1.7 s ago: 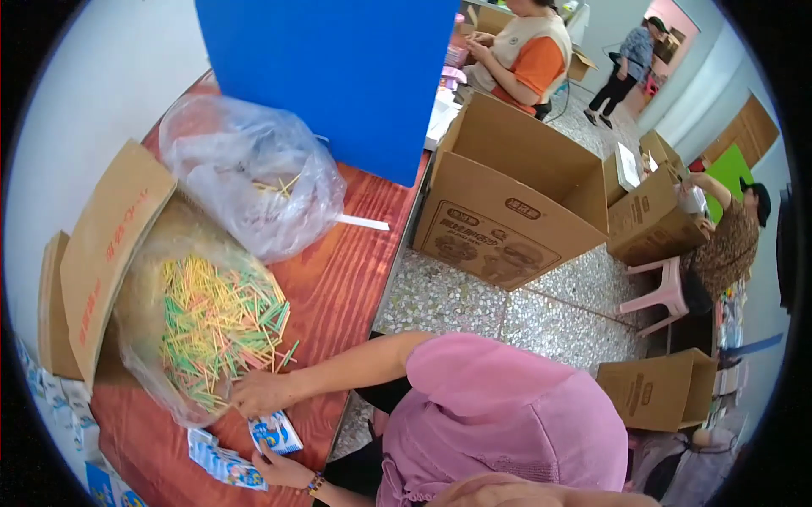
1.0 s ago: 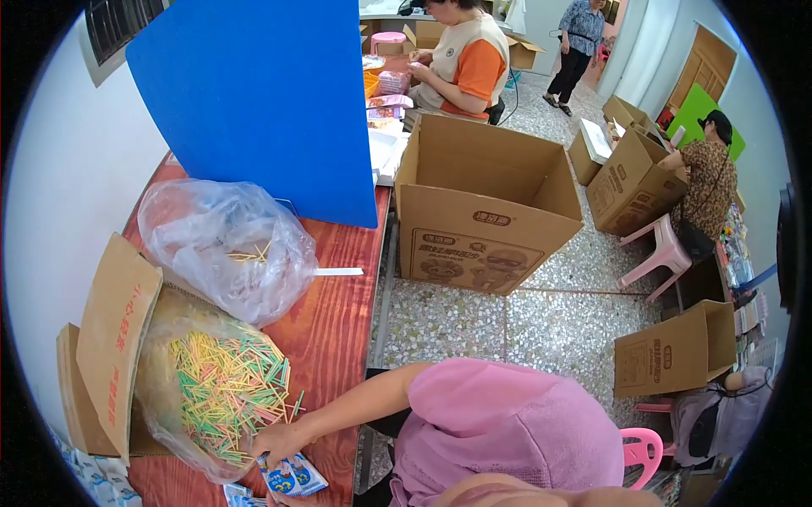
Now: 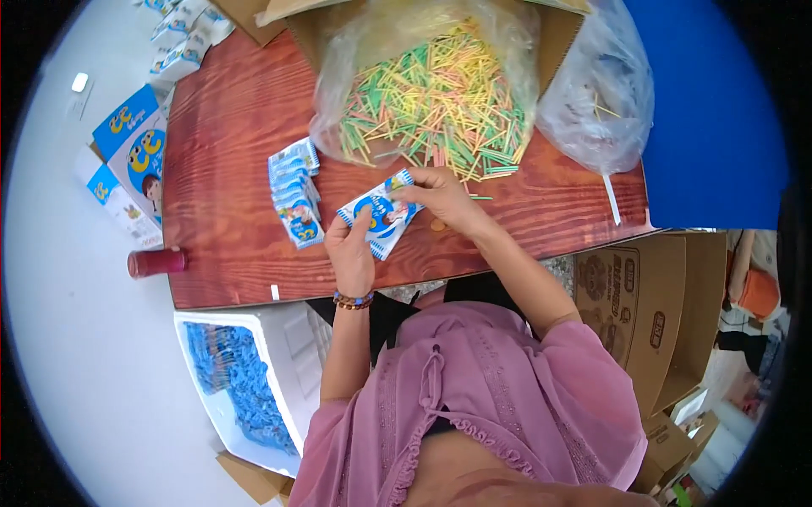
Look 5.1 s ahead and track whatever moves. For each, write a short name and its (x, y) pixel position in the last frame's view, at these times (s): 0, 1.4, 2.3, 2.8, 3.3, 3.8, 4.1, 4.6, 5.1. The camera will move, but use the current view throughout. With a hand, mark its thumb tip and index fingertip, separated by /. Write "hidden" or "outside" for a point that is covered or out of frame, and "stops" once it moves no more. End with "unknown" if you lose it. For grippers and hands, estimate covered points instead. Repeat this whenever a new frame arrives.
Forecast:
blue and white candy packet: (378, 205) (395, 208) (376, 216) (364, 192) (369, 174) (362, 184) (355, 172) (381, 184) (384, 206)
left hand: (363, 210)/(366, 203) (373, 207)/(388, 200) (351, 214)/(366, 214) (352, 189)/(367, 192) (361, 174)/(372, 163) (364, 194)/(365, 179) (351, 184)/(368, 186) (368, 190)/(381, 181) (368, 201)/(381, 197)
right hand: (397, 193)/(389, 193) (411, 227)/(396, 210) (462, 63)/(455, 55) (433, 67)/(435, 64) (440, 61)/(443, 58) (424, 59)/(426, 55) (420, 53)/(423, 45) (426, 78)/(425, 63) (462, 59)/(451, 59)

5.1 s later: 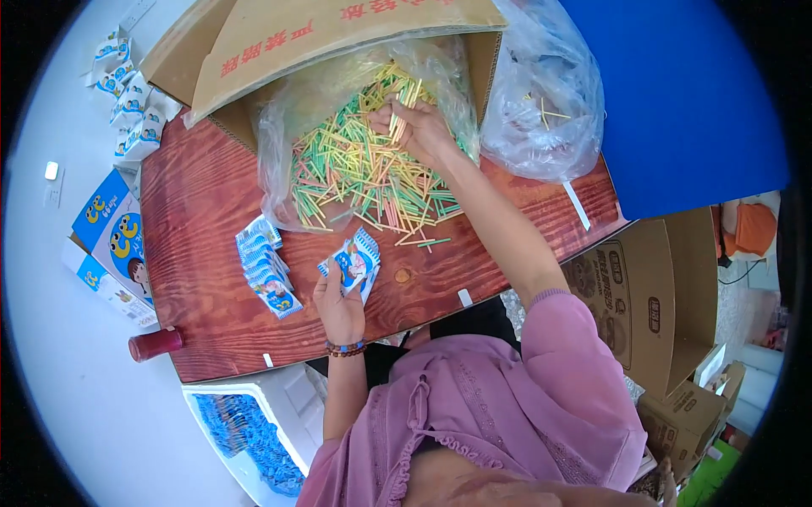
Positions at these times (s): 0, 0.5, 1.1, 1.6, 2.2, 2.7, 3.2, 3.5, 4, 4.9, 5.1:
blue and white candy packet: (348, 265) (345, 231) (346, 252) (345, 252) (323, 257) (288, 293) (279, 298) stops
blue and white candy packet: hidden hidden hidden hidden hidden (354, 276) (354, 276) (357, 274) (337, 274) stops
bunch of colorful candy sticks: (403, 112) (380, 168) (364, 220) hidden hidden hidden hidden hidden hidden hidden hidden
left hand: (330, 265)/(343, 259) (324, 243)/(341, 239) (319, 258)/(335, 245) (320, 256)/(334, 240) (309, 268)/(316, 250) (291, 307)/(284, 300) (306, 309)/(285, 304) (348, 281)/(333, 279) (329, 270)/(329, 265) (317, 271)/(328, 266) (315, 276)/(327, 272)
right hand: (396, 101)/(385, 104) (379, 152)/(359, 157) (359, 216)/(345, 212) (341, 237)/(320, 215) (340, 256)/(331, 249) (294, 281)/(301, 283) (340, 239)/(340, 226) (363, 245)/(363, 234) (346, 244)/(345, 240) (359, 283)/(342, 269) (357, 285)/(346, 278)

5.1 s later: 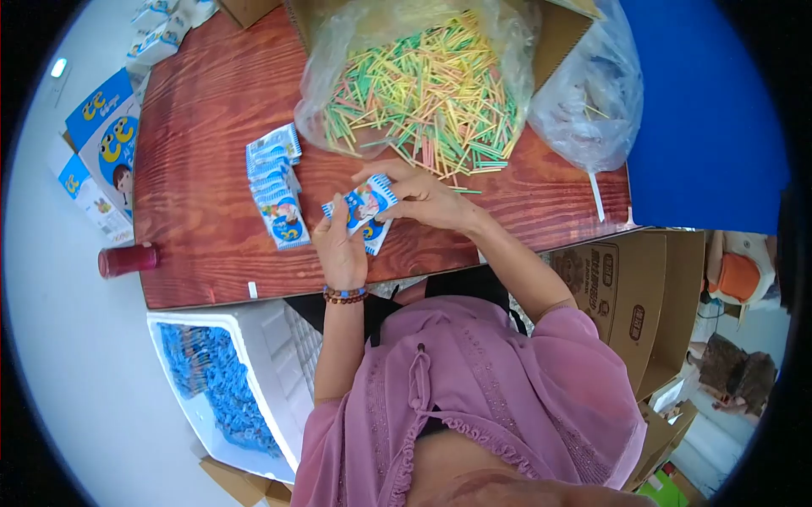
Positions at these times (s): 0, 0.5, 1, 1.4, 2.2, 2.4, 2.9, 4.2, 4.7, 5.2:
blue and white candy packet: (362, 203) (353, 219) (353, 218) (351, 219) (358, 214) (357, 214) (371, 162) (388, 146) (391, 131) (392, 116)
bunch of colorful candy sticks: hidden hidden hidden hidden (458, 50) (446, 58) (449, 82) hidden hidden hidden
left hand: (335, 199)/(348, 199) (331, 212)/(342, 211) (332, 212)/(345, 209) (332, 215)/(341, 209) (337, 210)/(351, 207) (337, 209)/(351, 208) (341, 168)/(358, 166) (362, 148)/(382, 132) (367, 137)/(384, 119) (368, 129)/(382, 107)
right hand: (384, 215)/(374, 206) (474, 65)/(472, 57) (466, 53)/(465, 48) (465, 54)/(466, 49) (447, 55)/(446, 51) (438, 65)/(446, 52) (456, 66)/(429, 68) (415, 117)/(388, 95) (429, 106)/(397, 92) (416, 108)/(415, 108)

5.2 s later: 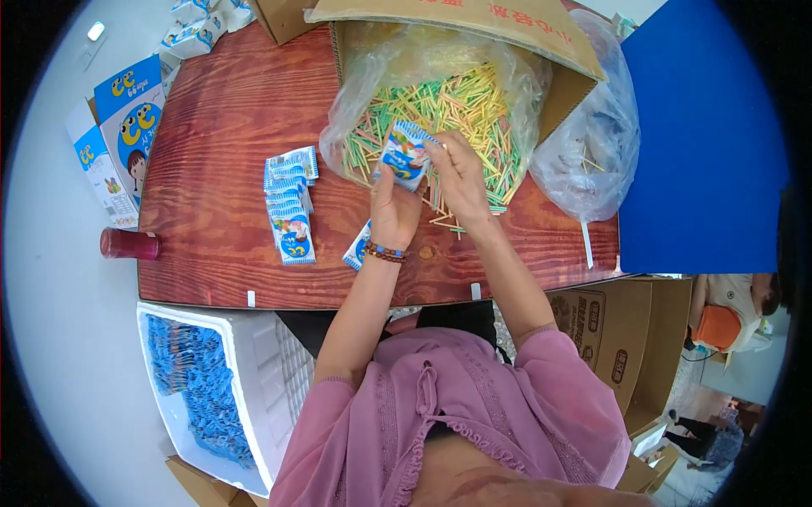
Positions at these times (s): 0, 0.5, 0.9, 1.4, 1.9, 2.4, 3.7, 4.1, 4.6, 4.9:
blue and white candy packet: (406, 155) (363, 204) (303, 257) (293, 244) stops
blue and white candy packet: hidden (382, 243) (382, 243) (382, 243) (378, 238) (376, 234) (373, 229) (367, 229) (364, 227) (370, 221)
left hand: (383, 163)/(397, 145) (347, 209)/(353, 197) (305, 261)/(304, 254) (301, 269)/(274, 257) (361, 245)/(352, 242) (356, 241)/(349, 243) (344, 220)/(358, 219) (348, 220)/(358, 222) (346, 220)/(357, 219) (348, 213)/(364, 215)
right hand: (429, 149)/(427, 149) (372, 175)/(371, 190) (313, 231)/(323, 238) (364, 204)/(368, 195) (383, 221)/(382, 206) (386, 206)/(380, 198) (393, 243)/(398, 242) (452, 154)/(449, 151) (442, 102)/(443, 96) (438, 99)/(437, 93)

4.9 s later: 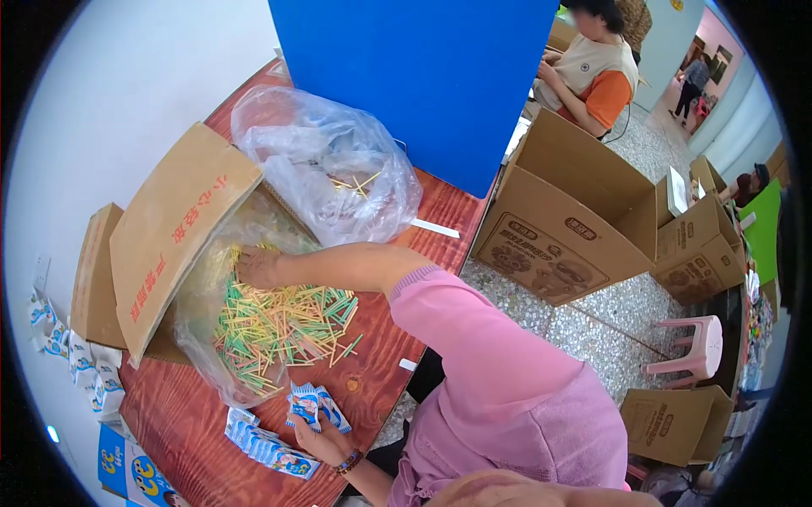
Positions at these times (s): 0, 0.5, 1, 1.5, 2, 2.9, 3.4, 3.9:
blue and white candy packet: (304, 407) (309, 392) (305, 400) (302, 384) (296, 382) (296, 395) (295, 388) (269, 353)
bunch of colorful candy sticks: hidden hidden (228, 278) (262, 270) (265, 290) (276, 349) (277, 354) hidden
left hand: (289, 417)/(299, 405) (291, 399)/(300, 389) (289, 408)/(295, 397) (314, 393)/(295, 378) (291, 394)/(291, 382) (284, 407)/(289, 392) (283, 400)/(285, 386) (266, 371)/(266, 351)
right hand: (252, 279)/(248, 275) (255, 273)/(250, 265) (242, 284)/(231, 278) (261, 292)/(253, 279) (247, 304)/(239, 303) (272, 351)/(268, 367) (278, 364)/(270, 372) (259, 324)/(240, 321)

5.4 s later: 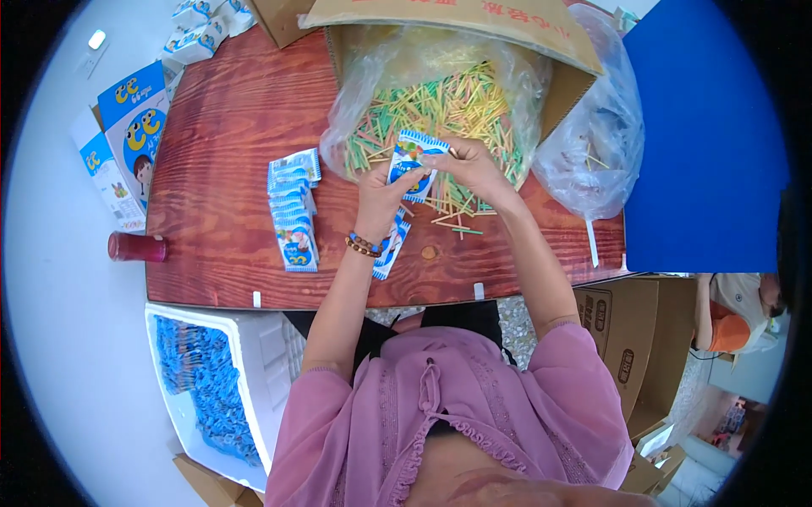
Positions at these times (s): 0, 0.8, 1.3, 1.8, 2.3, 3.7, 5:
blue and white candy packet: (415, 165) (296, 253) stops
blue and white candy packet: hidden (370, 242) (391, 211) (380, 218) (376, 225) (365, 234) (372, 233)
left hand: (420, 168)/(423, 169) (317, 264)/(276, 252) (348, 259)/(308, 238) (367, 222)/(362, 212) (358, 220)/(363, 218) (344, 228)/(357, 230) (351, 228)/(367, 228)
right hand: (429, 155)/(422, 154) (348, 216)/(354, 211) (397, 200)/(397, 200) (398, 211)/(398, 207) (392, 214)/(390, 217) (420, 134)/(414, 122) (455, 99)/(447, 94)

